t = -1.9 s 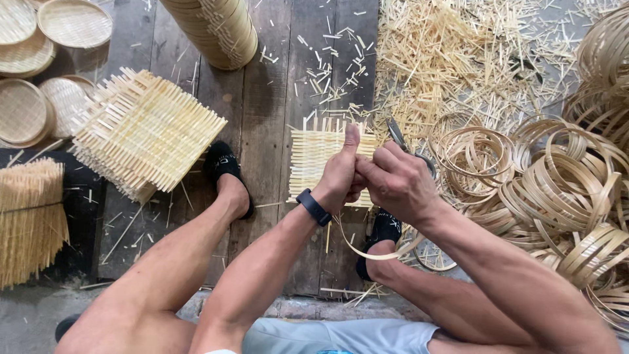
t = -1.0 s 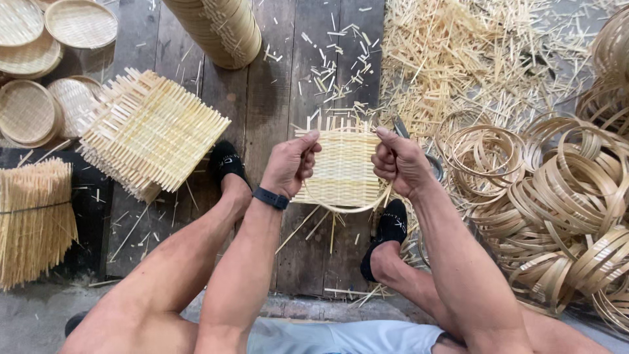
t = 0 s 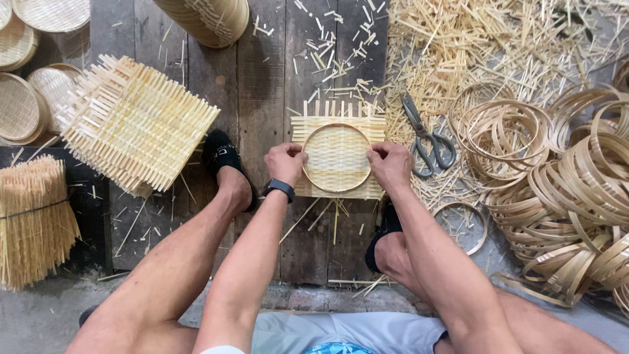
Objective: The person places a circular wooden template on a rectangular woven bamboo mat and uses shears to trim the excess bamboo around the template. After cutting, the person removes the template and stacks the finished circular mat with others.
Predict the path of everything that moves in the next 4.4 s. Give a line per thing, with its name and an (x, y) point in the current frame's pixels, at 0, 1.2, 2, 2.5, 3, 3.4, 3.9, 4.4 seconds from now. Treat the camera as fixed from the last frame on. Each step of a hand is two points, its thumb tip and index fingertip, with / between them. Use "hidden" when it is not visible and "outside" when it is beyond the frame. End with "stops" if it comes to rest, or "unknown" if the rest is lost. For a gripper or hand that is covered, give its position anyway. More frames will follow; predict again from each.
thin bamboo hoop: (337, 157) (334, 157) (336, 160) (342, 161) (342, 161) (338, 163) (345, 140) (340, 153)
woven bamboo mat: (337, 153) (337, 153) (337, 153) (346, 144) (336, 150) (336, 150) (349, 145) (351, 148)
left hand: (304, 154)/(300, 149) (303, 153)/(297, 149) (304, 155)/(299, 150) (336, 126)/(336, 121) (335, 128)/(335, 125) (334, 123)/(331, 132) (337, 147)/(334, 128) (344, 175)/(328, 142)
right hand: (371, 152)/(375, 147) (367, 152)/(370, 149) (368, 154)/(374, 149) (319, 194)/(321, 150) (334, 167)/(337, 138) (346, 126)/(343, 137) (470, 132)/(488, 143) (418, 162)/(444, 144)

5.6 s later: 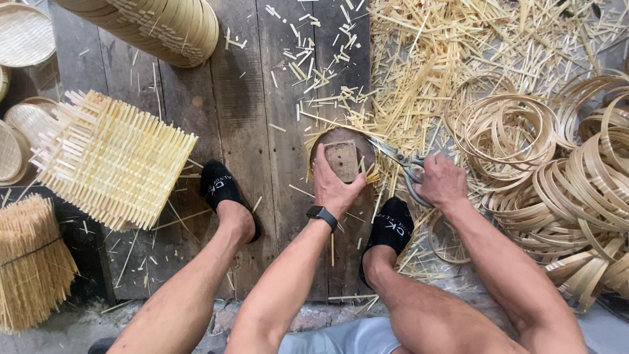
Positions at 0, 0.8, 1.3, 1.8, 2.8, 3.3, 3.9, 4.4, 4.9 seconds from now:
thin bamboo hoop: (343, 158) (341, 167) (341, 165) (340, 171) (335, 169) (337, 173) stops
woven bamboo mat: (343, 157) (339, 164) (339, 163) (338, 169) (333, 167) (337, 170) hidden hidden hidden
round wooden template with handle: (343, 158) (344, 167) (344, 166) (344, 172) (337, 169) (339, 172) stops
metal shears: (405, 163) (397, 156) (383, 154) (388, 158) (388, 161) (385, 156) (384, 161) (382, 162) (399, 148)
left hand: (361, 176)/(318, 141) (343, 190)/(341, 140) (359, 179)/(335, 141) (351, 191)/(349, 146) (352, 191)/(335, 146) (340, 193)/(355, 155) (351, 188)/(346, 154) (346, 198)/(348, 168) (346, 197)/(348, 167)
right hand: (409, 173)/(427, 166) (403, 167)/(423, 156) (394, 166)/(411, 155) (405, 163)/(409, 155) (403, 165)/(413, 160) (392, 169)/(412, 157) (392, 165)/(409, 160) (400, 166)/(410, 164) (400, 167)/(421, 168)

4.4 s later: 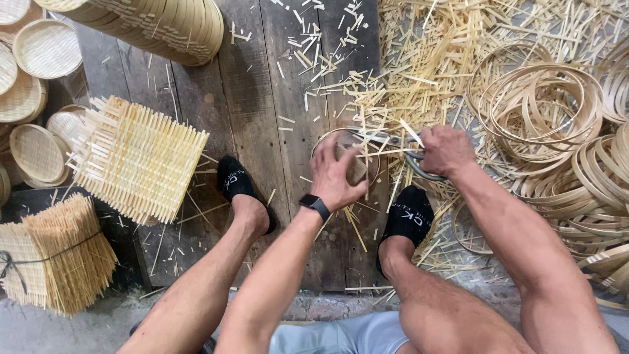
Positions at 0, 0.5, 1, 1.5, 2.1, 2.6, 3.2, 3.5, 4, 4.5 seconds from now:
thin bamboo hoop: (346, 161) (348, 163) (343, 153) (343, 153) (359, 164) (358, 164) (359, 156) (354, 158) (359, 147) (318, 150)
woven bamboo mat: hidden hidden hidden hidden hidden hidden hidden hidden (359, 147) (320, 150)
round wooden template with handle: (348, 161) (350, 163) (344, 153) (343, 155) (359, 168) (359, 166) (359, 156) (355, 158) (368, 164) (382, 190)
metal shears: (401, 147) (418, 131) (462, 148) (443, 96) (434, 104) stops
left hand: (361, 187)/(362, 155) (361, 185)/(362, 154) (366, 168)/(345, 127) (324, 131)/(312, 119) (356, 129)/(349, 126) (330, 159)/(327, 153) (345, 178)/(347, 174) (334, 173)/(335, 169) (341, 161)/(342, 148) (311, 131)/(294, 122)
right hand: (421, 150)/(432, 147) (421, 151)/(445, 151) (452, 160)/(466, 153) (440, 113)/(451, 111) (384, 147)/(387, 148) (389, 166)/(389, 164) (381, 174)/(379, 179) (381, 171)/(382, 173) (364, 167)/(371, 153) (399, 187)/(391, 168)

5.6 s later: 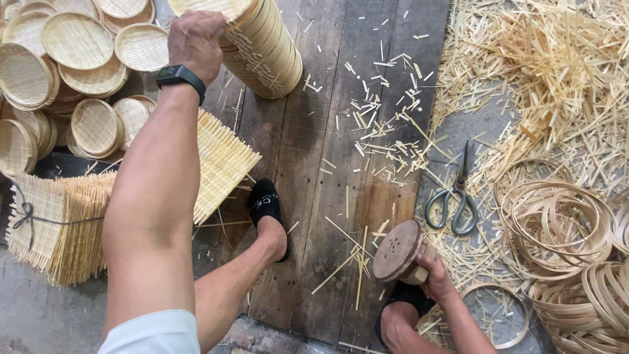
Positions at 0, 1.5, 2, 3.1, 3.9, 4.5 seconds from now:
thin bamboo hoop: (211, 5) (200, 10) hidden hidden hidden hidden
woven bamboo mat: (211, 5) (200, 10) hidden hidden hidden hidden
round wooden template with handle: (400, 252) (357, 69) (359, 62) (353, 142) (373, 202) (372, 202)
tall stack of round bamboo trays: (251, 41) (229, 18) outside outside stops
left hand: (213, 27)/(222, 25) (294, 64)/(243, 64) outside/(202, 5) (325, 146)/(340, 142) (319, 187)/(314, 178) (221, 176)/(214, 164)
right hand: (419, 254)/(410, 237) (350, 77)/(362, 37) (349, 69)/(359, 28) (368, 128)/(361, 117) (393, 210)/(392, 216) (416, 228)/(407, 232)

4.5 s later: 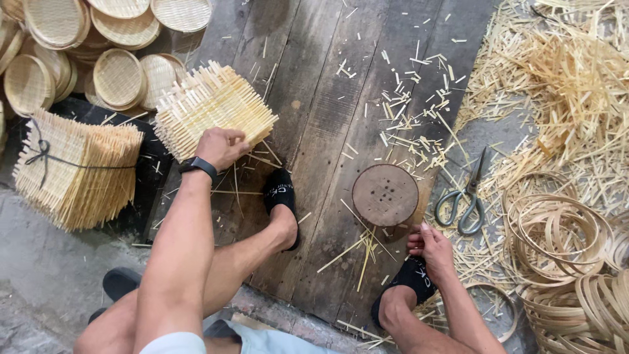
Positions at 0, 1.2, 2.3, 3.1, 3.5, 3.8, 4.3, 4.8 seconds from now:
woven bamboo mat: (216, 110) (390, 198) stops
thin bamboo hoop: hidden hidden hidden (440, 291) (418, 282) (413, 205) (396, 222) (388, 202)
left hand: (247, 147)/(241, 135) (369, 240)/(388, 224) (322, 172)/(310, 157) (416, 182)/(425, 223) (398, 173)/(384, 216) (384, 165)/(401, 181) (379, 171)/(366, 188) (360, 175)/(358, 175)
right hand: (425, 226)/(414, 229) (413, 211)/(415, 205) (543, 269)/(543, 265) (439, 240)/(439, 221) (410, 223)/(413, 222) (449, 185)/(445, 183) (447, 193)/(442, 212) (424, 207)/(429, 204)

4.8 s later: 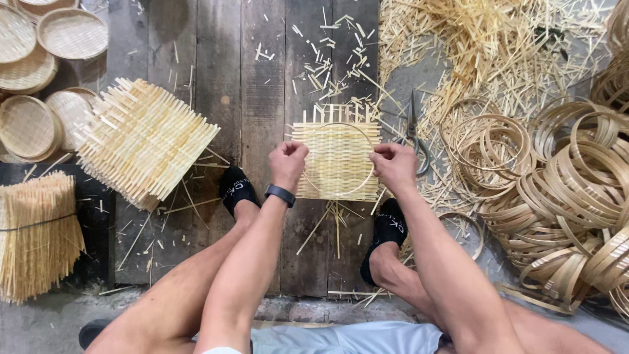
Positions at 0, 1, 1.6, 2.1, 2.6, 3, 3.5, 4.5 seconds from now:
metal shears: (413, 138) (413, 138) (413, 138) (413, 138) (413, 138) (413, 138) (413, 138) (399, 161)
woven bamboo mat: (335, 157) (335, 157) (335, 157) (348, 151) (337, 160) (336, 164) (345, 169) (346, 150)
left hand: (305, 144)/(303, 144) (305, 158)/(300, 153) (308, 153)/(304, 151) (336, 137)/(337, 134) (335, 135)/(333, 138) (340, 147)/(336, 138) (325, 197)/(332, 190) (360, 178)/(326, 142)
right hand: (371, 154)/(374, 151) (364, 158)/(369, 153) (363, 160)/(368, 154) (317, 199)/(320, 161) (343, 136)/(341, 133) (375, 121)/(367, 116) (419, 178)/(420, 175) (395, 184)/(415, 175)

